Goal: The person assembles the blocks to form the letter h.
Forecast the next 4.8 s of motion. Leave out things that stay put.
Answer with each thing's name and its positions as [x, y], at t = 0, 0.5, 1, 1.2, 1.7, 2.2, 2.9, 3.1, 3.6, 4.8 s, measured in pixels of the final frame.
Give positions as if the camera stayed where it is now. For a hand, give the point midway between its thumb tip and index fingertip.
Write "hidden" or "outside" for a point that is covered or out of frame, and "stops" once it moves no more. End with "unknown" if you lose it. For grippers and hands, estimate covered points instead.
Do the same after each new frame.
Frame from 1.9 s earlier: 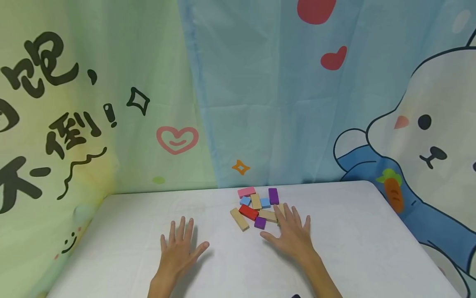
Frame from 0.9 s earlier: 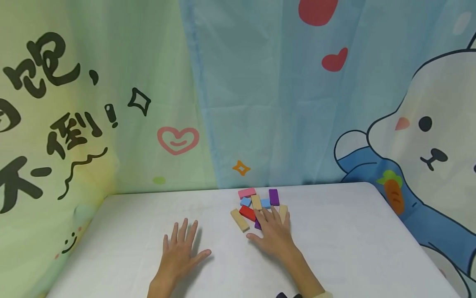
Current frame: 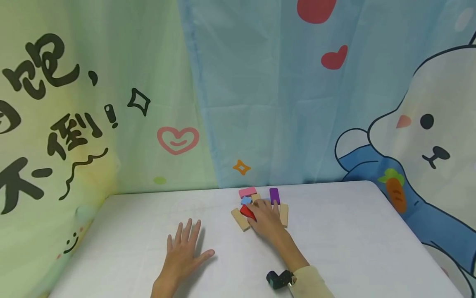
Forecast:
red rectangular block: [248, 212] [247, 212] [248, 215] [248, 215] [248, 216] [249, 218] [243, 218] [237, 222] [221, 230] [172, 268]
right hand: [253, 210] [253, 211] [253, 214] [253, 213] [252, 214] [254, 216] [248, 217] [241, 220] [225, 228] [180, 268]

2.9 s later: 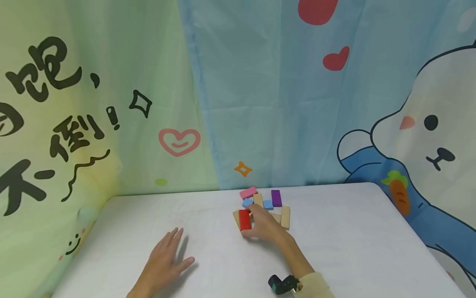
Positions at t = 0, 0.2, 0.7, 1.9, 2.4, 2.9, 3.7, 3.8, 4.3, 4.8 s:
red rectangular block: [245, 219] [238, 224] [222, 231] [173, 270] [163, 276] [163, 276] [164, 276] [164, 276] [159, 283] [159, 282]
left hand: [196, 240] [190, 242] [179, 247] [159, 270] [160, 269] [166, 267] [175, 273] [175, 273] [170, 279] [170, 280]
right hand: [249, 219] [243, 222] [226, 230] [181, 270] [172, 278] [179, 262] [217, 227] [220, 225] [250, 204] [267, 197]

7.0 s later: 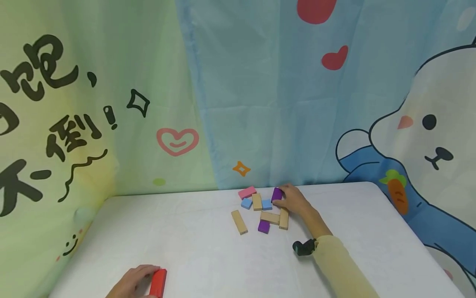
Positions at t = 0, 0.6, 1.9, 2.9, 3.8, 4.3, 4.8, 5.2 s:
long purple block: [277, 195] [261, 190] [176, 248] [173, 254] stops
left hand: [168, 278] [168, 277] [169, 277] [169, 278] [173, 273] [175, 269] [173, 282] [177, 279]
right hand: [281, 193] [265, 189] [182, 246] [185, 247] [193, 237] [209, 226] [251, 198] [260, 198]

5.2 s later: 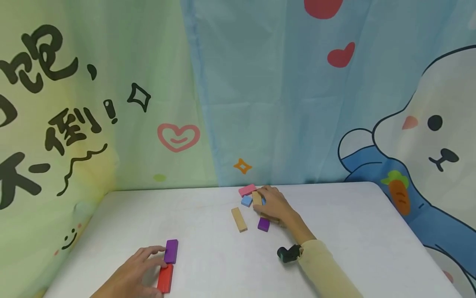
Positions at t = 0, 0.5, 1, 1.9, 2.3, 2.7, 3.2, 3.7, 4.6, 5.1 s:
plain wooden block: [257, 198] [257, 199] [257, 199] [257, 199] [257, 199] [260, 190] [227, 198] [200, 211] [177, 227] [175, 229]
left hand: [176, 276] [179, 265] [178, 264] [178, 260] stops
right hand: [261, 197] [263, 197] [262, 197] [263, 197] [263, 197] [265, 190] [234, 197] [209, 210] [186, 225] [186, 224]

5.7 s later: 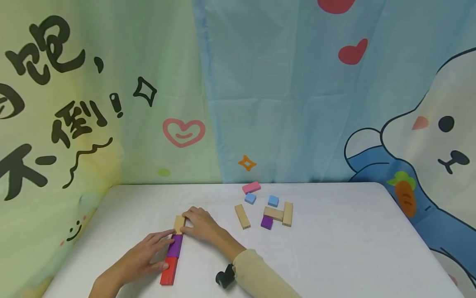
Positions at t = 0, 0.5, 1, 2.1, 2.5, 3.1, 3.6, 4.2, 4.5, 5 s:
plain wooden block: [274, 214] [274, 214] [274, 214] [274, 214] [274, 214] [272, 213] [271, 213] [268, 214] [268, 213] [250, 205]
right hand: [189, 220] [189, 220] [190, 220] [250, 230] [269, 222] [276, 211] [274, 211] [273, 213] [273, 213] [253, 203]

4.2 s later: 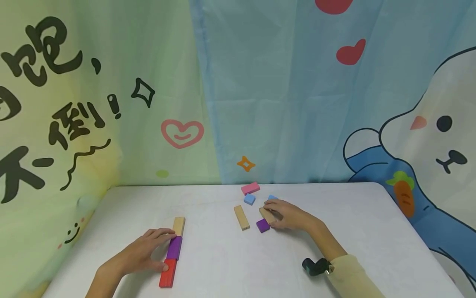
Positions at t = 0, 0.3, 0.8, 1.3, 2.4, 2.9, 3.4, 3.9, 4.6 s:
plain wooden block: [267, 215] [268, 214] [250, 205] [203, 212] [180, 209] stops
right hand: [272, 214] [272, 213] [252, 204] [207, 210] [187, 211] stops

